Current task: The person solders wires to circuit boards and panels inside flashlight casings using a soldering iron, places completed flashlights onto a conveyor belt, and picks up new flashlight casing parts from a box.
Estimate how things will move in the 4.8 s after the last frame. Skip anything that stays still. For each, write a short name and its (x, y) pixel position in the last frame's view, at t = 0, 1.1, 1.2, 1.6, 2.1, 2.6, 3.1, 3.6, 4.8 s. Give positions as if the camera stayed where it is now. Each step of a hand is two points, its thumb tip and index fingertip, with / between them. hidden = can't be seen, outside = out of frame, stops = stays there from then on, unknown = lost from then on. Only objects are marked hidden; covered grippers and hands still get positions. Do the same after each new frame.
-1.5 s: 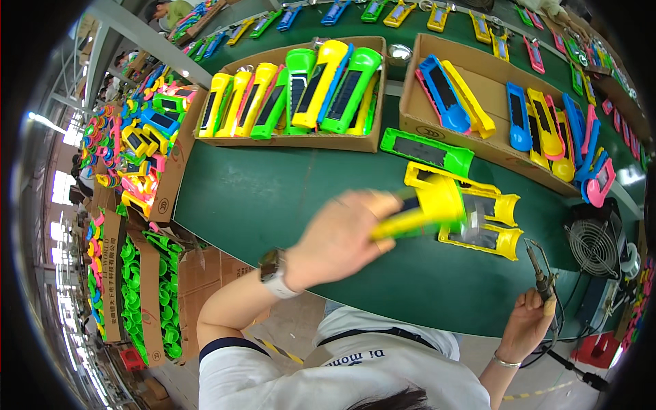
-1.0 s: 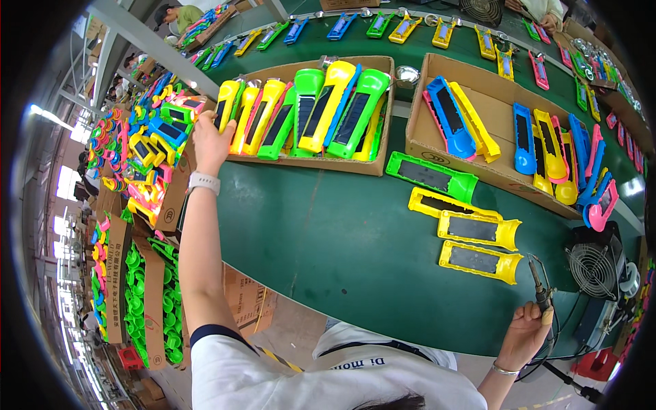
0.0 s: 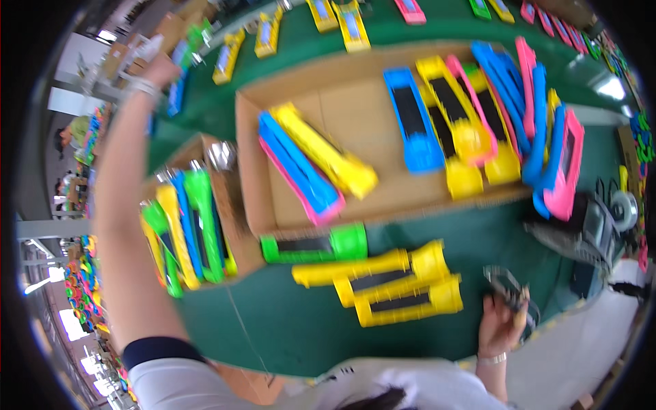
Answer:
soldering iron: (509, 292) (491, 308) (476, 303) (451, 308) (453, 336) (445, 334) (472, 331) (476, 328) (444, 335)
green casing with battery and circuit board: (187, 49) (376, 342) (367, 344) (372, 344) stops
yellow casing with solar panel: (407, 302) (407, 302) (407, 302) (365, 312) (368, 308) stops
left hand: (183, 72)/(171, 62) (394, 335)/(397, 334) (380, 337)/(384, 334) (363, 322)/(364, 319) (363, 322)/(360, 321) (359, 319)/(359, 314) stops
right hand: (523, 320)/(526, 288) (511, 323)/(500, 307) (497, 319)/(485, 302) (469, 326)/(461, 307) (454, 346)/(464, 321) (439, 344)/(449, 321) (484, 342)/(483, 321) (494, 340)/(486, 321) (446, 346)/(458, 319)

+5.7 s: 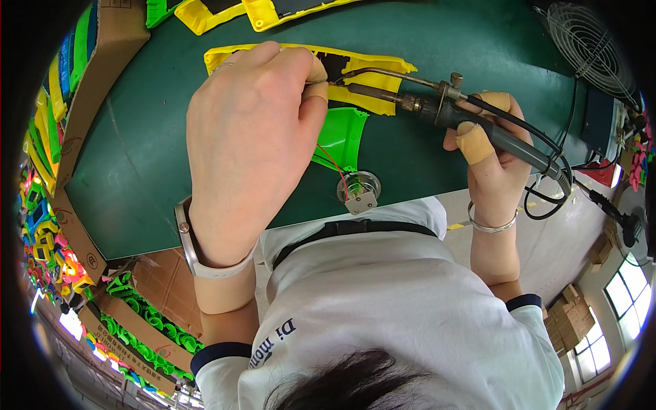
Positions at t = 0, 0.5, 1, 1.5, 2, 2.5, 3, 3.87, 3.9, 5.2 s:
soldering iron: (446, 114) (493, 113) (494, 110) (497, 110) (486, 118) (450, 115) (438, 115) (463, 66) (462, 66) (448, 54)
right hand: (452, 131)/(461, 97) (515, 137)/(509, 100) (519, 130)/(507, 96) (523, 131)/(511, 98) (506, 136)/(506, 101) (457, 134)/(469, 95) (441, 135)/(452, 108) (506, 104)/(484, 61) (505, 103)/(481, 59) (492, 92)/(467, 47)

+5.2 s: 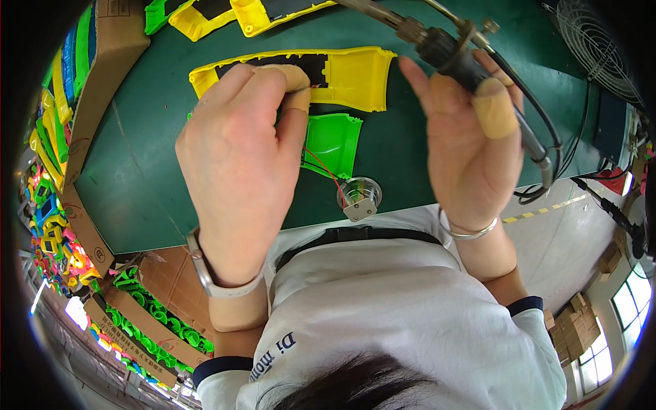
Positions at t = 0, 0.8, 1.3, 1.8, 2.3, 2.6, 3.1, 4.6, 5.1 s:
soldering iron: (449, 53) (440, 101) (470, 96) (510, 96) (515, 101) (515, 98) (512, 93) (403, 74) (404, 83)
left hand: (292, 93)/(291, 82) (288, 92)/(283, 80) (286, 93)/(283, 80) (289, 96)/(285, 88) (294, 97)/(289, 92) (294, 97)/(290, 90) (301, 99)/(296, 90) (224, 89)/(224, 74) (228, 85)/(231, 72)
right hand: (496, 94)/(469, 46) (452, 122)/(457, 81) (496, 112)/(492, 76) (548, 126)/(531, 89) (557, 138)/(536, 95) (555, 130)/(532, 92) (549, 122)/(532, 88) (440, 86)/(439, 56) (427, 87)/(428, 57)

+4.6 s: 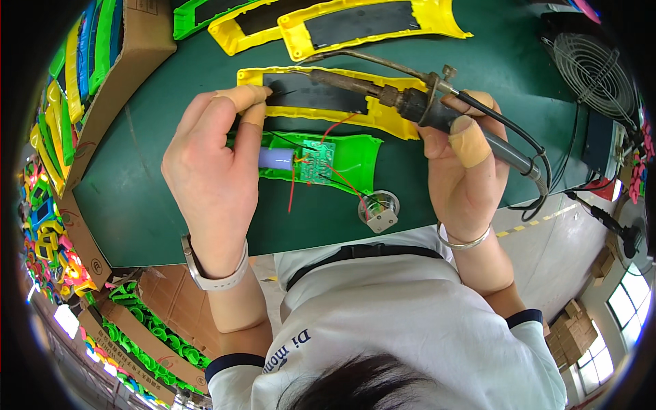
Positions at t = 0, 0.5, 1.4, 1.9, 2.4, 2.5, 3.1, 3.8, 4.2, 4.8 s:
soldering iron: (428, 110) (428, 117) (395, 118) (410, 111) (412, 110) (416, 109) (461, 89) (456, 195) (437, 193) (442, 194)
green casing with battery and circuit board: (305, 160) (305, 160) (305, 160) (305, 160) (305, 160) (305, 160) (305, 160) (325, 151) stops
left hand: (253, 108)/(256, 93) (260, 104)/(263, 91) (255, 99)/(258, 89) (255, 99)/(258, 89) (254, 100)/(256, 90) (255, 99)/(259, 88) (291, 187)/(307, 189) (301, 176)/(299, 166) stops
right hand: (461, 124)/(458, 94) (451, 124)/(448, 95) (401, 129)/(400, 101) (423, 118)/(415, 96) (431, 118)/(426, 91) (437, 118)/(431, 90) (494, 103)/(478, 77) (477, 214)/(481, 183) (454, 210)/(454, 165) (465, 210)/(458, 174)

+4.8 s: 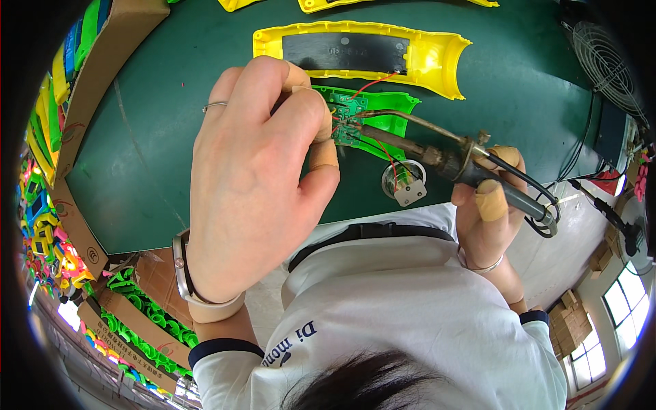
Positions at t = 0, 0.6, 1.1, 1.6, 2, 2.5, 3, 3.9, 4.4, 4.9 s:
soldering iron: (461, 169) (495, 151) (506, 149) (509, 155) (498, 144) (472, 129) (484, 156) (475, 153) (526, 129) (577, 133)
green casing with battery and circuit board: (338, 117) (336, 116) (314, 115) (314, 115) (314, 113) (323, 119) (331, 117) (332, 117) (339, 121) (339, 121)
yellow casing with solar panel: (356, 53) (356, 53) (356, 53) (356, 53) (356, 53) (356, 53) (356, 53) (356, 53) (356, 53) (360, 74)
left hand: (305, 144)/(307, 134) (305, 124)/(304, 114) (214, 162)/(232, 154) (220, 156)/(240, 150) (215, 145)/(234, 135) (283, 151)/(297, 137) (295, 150)/(323, 130) (295, 144)/(321, 128) (304, 126)/(332, 102) (285, 74)/(309, 37)
right hand: (487, 187)/(477, 149) (518, 172)/(509, 138) (535, 167)/(520, 133) (540, 175)/(526, 135) (529, 161)/(511, 125) (505, 141)/(486, 109) (505, 163)/(490, 133) (494, 151)/(486, 128) (565, 151)/(540, 118) (600, 165)/(587, 130)

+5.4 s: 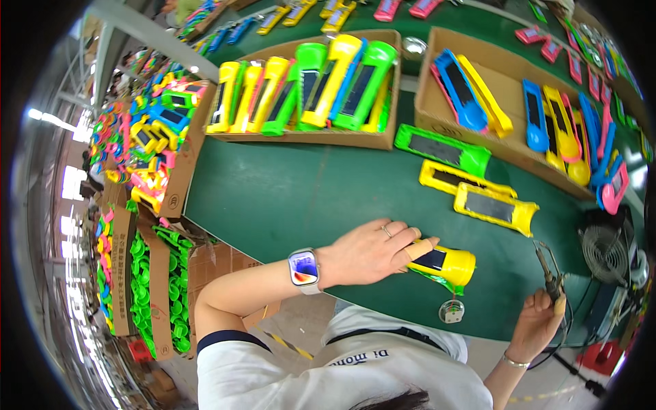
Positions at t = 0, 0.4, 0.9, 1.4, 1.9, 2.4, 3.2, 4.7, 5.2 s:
soldering iron: (554, 285) (551, 279) (550, 285) (546, 293) (559, 283) (558, 292) (570, 302) (499, 271) (496, 269)
green casing with battery and circuit board: (430, 277) (258, 71) (257, 80) (255, 89) (254, 97) stops
yellow casing with solar panel: (430, 258) (241, 77) (264, 89) stops
yellow casing with battery and circuit board: (339, 16) (339, 16) (339, 16) (335, 11) (453, 250) (439, 257) stops
blue casing with solar panel: (460, 89) (460, 89) (460, 89) (460, 89) (460, 89) (462, 97) (478, 242) stops
left hand: (398, 275)/(430, 239) (257, 99)/(230, 86) (319, 26)/(302, 23) (319, 31)/(306, 16) (400, 230)/(430, 211) (450, 103)/(466, 98) (462, 228)/(485, 213) (432, 230)/(439, 229) (433, 229)/(440, 228)
right hand: (564, 305)/(555, 297) (562, 294)/(554, 286) (560, 299)/(555, 285) (554, 309)/(553, 289) (565, 298)/(563, 282) (566, 308)/(563, 292) (574, 319)/(574, 298) (504, 276)/(506, 263) (499, 275)/(505, 260)

